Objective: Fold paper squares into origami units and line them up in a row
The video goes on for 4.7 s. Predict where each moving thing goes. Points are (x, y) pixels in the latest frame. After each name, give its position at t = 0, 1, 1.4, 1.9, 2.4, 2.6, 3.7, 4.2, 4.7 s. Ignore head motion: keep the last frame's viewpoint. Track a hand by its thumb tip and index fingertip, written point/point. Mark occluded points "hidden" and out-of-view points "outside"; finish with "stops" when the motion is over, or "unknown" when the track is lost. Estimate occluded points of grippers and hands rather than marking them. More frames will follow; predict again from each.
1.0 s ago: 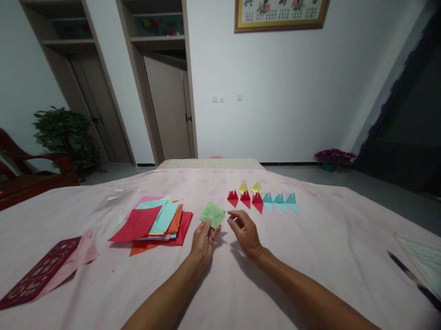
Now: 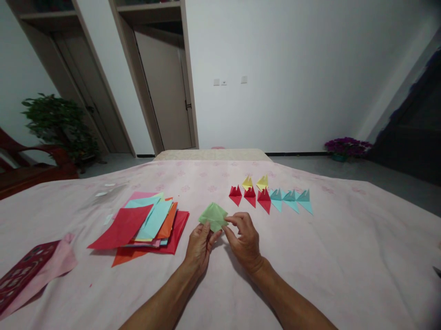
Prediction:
left hand: (212, 222)/(213, 221) (213, 223)/(213, 223) (213, 224)/(215, 223) (212, 222)/(215, 221) (215, 224)/(217, 221) (216, 226)/(219, 223) (215, 227)/(216, 224) (218, 229)/(216, 224) (221, 230)/(218, 221)
right hand: (228, 226)/(226, 220) (227, 229)/(224, 215) (226, 232)/(223, 219) (226, 233)/(223, 233) (226, 225)/(225, 226) (227, 224)/(226, 223) (224, 227)/(224, 225) (224, 229)/(221, 227) (226, 227)/(228, 219)

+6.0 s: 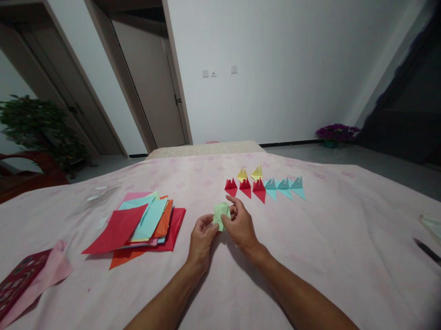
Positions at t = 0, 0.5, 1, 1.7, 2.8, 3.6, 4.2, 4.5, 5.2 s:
light green folded origami paper: (220, 214) (212, 212) (210, 211) (212, 212) (215, 213) (218, 209) (218, 209) (215, 207) (214, 208)
left hand: (218, 224)/(213, 217) (211, 217)/(211, 215) (209, 217)/(210, 213) (212, 219)/(212, 214) (214, 218)/(214, 215) (219, 215)/(217, 215) stops
right hand: (225, 216)/(227, 197) (215, 222)/(221, 202) (215, 225)/(217, 211) (217, 225)/(220, 213) (223, 220)/(221, 221) (227, 206)/(228, 211) (230, 211)/(225, 207) (225, 213)/(223, 210) (224, 218)/(220, 216)

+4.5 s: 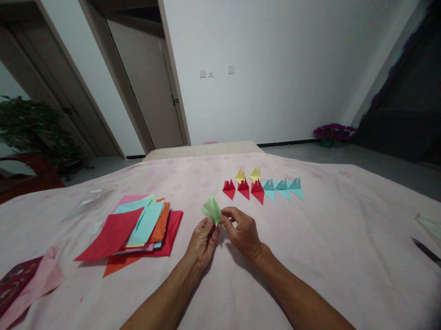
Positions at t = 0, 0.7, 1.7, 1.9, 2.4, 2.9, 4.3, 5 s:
left hand: (215, 219)/(212, 218) (217, 221)/(214, 215) (211, 216)/(211, 214) (210, 214)/(208, 212) (211, 216)/(211, 215) (213, 216)/(213, 215) (208, 216)/(207, 217) (219, 227)/(218, 211)
right hand: (223, 217)/(221, 213) (221, 222)/(217, 219) (220, 221)/(218, 214) (221, 221)/(219, 219) (219, 221)/(220, 224) (218, 220)/(220, 212) (215, 221)/(211, 218) (223, 218)/(225, 202)

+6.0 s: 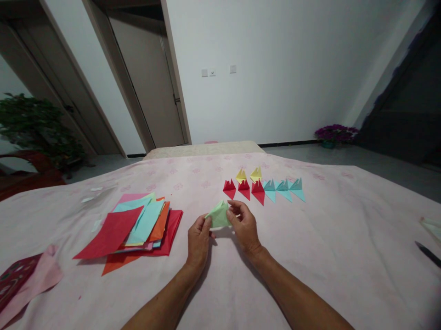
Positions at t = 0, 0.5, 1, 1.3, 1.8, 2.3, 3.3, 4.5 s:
light green folded origami paper: (219, 216) (220, 216) (225, 223) (223, 219) (211, 207) (216, 211) stops
left hand: (213, 217)/(215, 217) (215, 220)/(217, 215) (218, 221)/(221, 219) (215, 217)/(216, 225) (206, 211)/(208, 215) (208, 213)/(211, 220) stops
right hand: (228, 212)/(228, 204) (229, 218)/(226, 213) (226, 212)/(229, 199) (231, 206)/(231, 198) (225, 217)/(223, 214) (221, 220)/(222, 207) (228, 217)/(224, 204) (225, 218)/(223, 221)

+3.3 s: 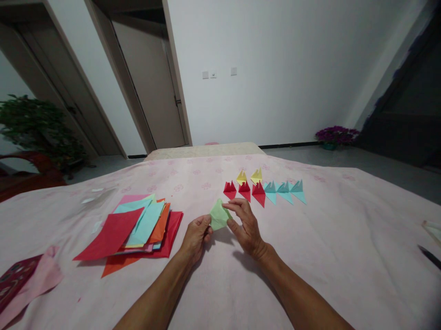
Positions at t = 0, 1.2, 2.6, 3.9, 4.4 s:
left hand: (212, 216)/(212, 224) (211, 216)/(214, 223) (215, 219)/(217, 223) (216, 219)/(218, 219) (222, 223)/(222, 221)
right hand: (229, 220)/(224, 206) (225, 220)/(223, 224) (224, 222)/(224, 218) stops

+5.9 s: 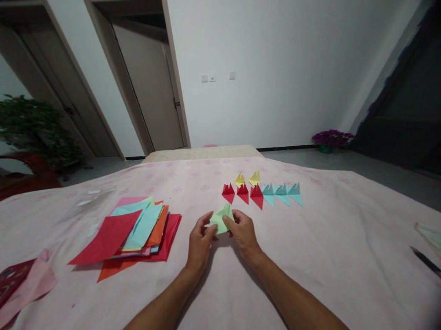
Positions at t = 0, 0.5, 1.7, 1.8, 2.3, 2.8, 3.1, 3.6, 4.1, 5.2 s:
light green folded origami paper: (221, 219) (215, 215) (215, 219) (215, 219) (214, 220) (213, 217) (212, 216) (212, 216) (214, 217) (214, 220)
left hand: (217, 224)/(213, 215) (213, 219)/(216, 218) (215, 221)/(216, 221) (215, 222)/(215, 222) (216, 225)/(216, 223) (214, 222)/(213, 219) (214, 222)/(212, 219) (215, 224)/(213, 220) (219, 226)/(218, 221) (214, 220)/(220, 225)
right hand: (223, 215)/(224, 218) (218, 227)/(220, 210) (222, 220)/(219, 224) (223, 219)/(220, 222) (221, 221)/(222, 220) (222, 223)/(220, 222) (222, 223)/(218, 220) (223, 220)/(218, 214) (224, 219)/(220, 221) (220, 224)/(218, 213)

